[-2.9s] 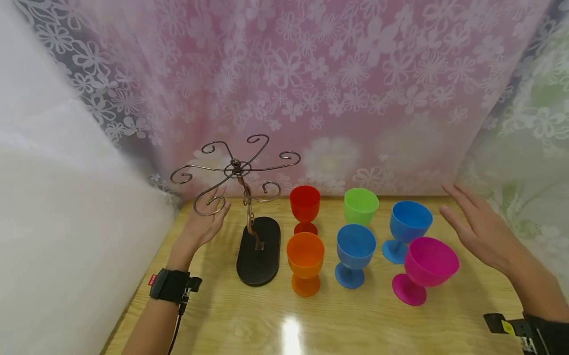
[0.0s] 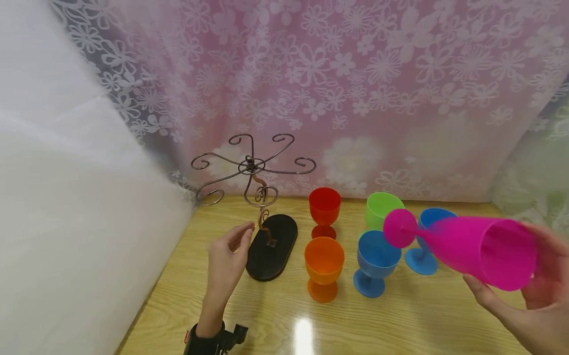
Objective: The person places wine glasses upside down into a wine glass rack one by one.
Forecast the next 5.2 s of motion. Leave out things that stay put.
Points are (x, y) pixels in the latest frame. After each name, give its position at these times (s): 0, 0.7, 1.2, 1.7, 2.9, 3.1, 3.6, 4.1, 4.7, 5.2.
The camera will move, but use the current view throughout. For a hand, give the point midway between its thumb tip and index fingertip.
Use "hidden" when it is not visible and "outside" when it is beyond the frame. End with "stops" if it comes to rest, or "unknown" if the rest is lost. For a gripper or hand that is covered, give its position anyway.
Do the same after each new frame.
pink plastic wine glass: (459, 256) (359, 248) (354, 250) (346, 246) (349, 266) (347, 264) (339, 221) (296, 204) (269, 216) (259, 229)
left hand: (259, 227) (337, 243) (343, 242) (338, 237) (342, 258) (338, 257) (266, 221) (268, 214) (269, 215) (267, 222)

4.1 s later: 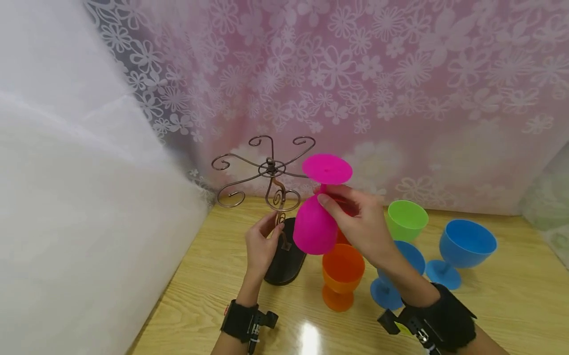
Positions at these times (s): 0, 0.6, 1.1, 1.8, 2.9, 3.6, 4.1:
pink plastic wine glass: (319, 210) (289, 220) (279, 233) (284, 226) (250, 223) stops
orange plastic wine glass: (341, 276) (341, 276) (341, 276) (341, 276) (341, 276) (339, 275) (338, 258)
left hand: (285, 217) (286, 218) (283, 225) (283, 218) (267, 216) (280, 211) (282, 248)
right hand: (324, 196) (291, 207) (280, 223) (284, 216) (338, 242) (340, 264) (343, 258)

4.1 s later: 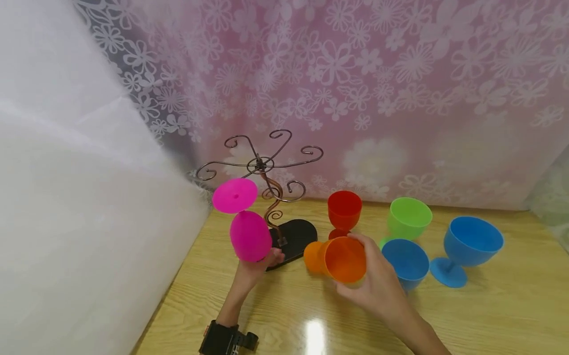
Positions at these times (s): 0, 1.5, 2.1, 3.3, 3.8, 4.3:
orange plastic wine glass: (338, 259) (316, 263) (318, 268) (329, 245) (310, 214) (287, 222)
left hand: (283, 248) (313, 266) (315, 270) unknown
right hand: (345, 259) (332, 265) (328, 251) (333, 229) (313, 198) (289, 208)

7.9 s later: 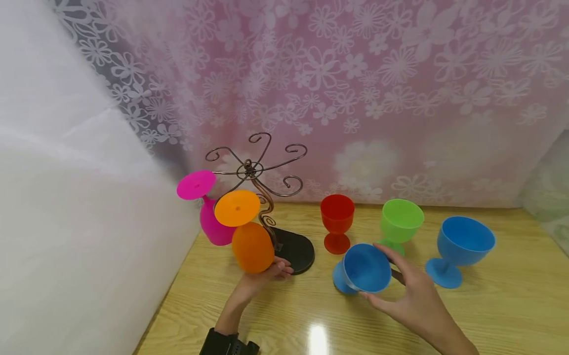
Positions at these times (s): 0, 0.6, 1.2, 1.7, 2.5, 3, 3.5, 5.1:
light blue plastic wine glass: (362, 270) (328, 273) (319, 270) (324, 281) (336, 275) (343, 263) (336, 227) (295, 219)
left hand: (288, 263) (318, 268) (312, 267) (322, 279) (335, 277) (309, 258) (278, 236) (270, 220)
right hand: (371, 268) (336, 286) (331, 294) (344, 269) (349, 259) (353, 245) (345, 212) (296, 205)

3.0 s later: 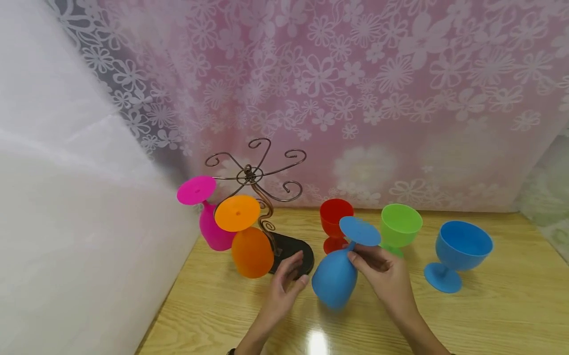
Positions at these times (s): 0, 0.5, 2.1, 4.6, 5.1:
light blue plastic wine glass: (342, 268) (336, 232) (295, 224) (253, 225) (253, 225)
left hand: (308, 263) (277, 241) (269, 225) (263, 219) (281, 216)
right hand: (353, 250) (344, 217) (296, 210) (345, 216) (344, 217)

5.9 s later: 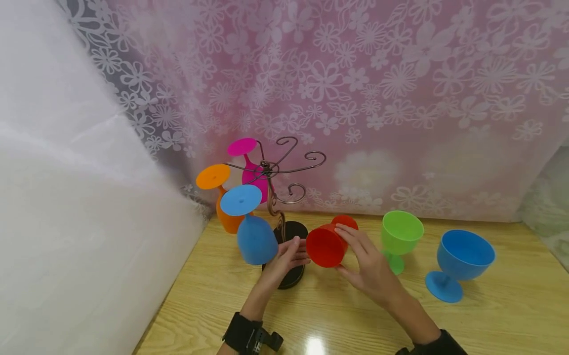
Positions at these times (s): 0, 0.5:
right hand: (339, 249) (334, 259)

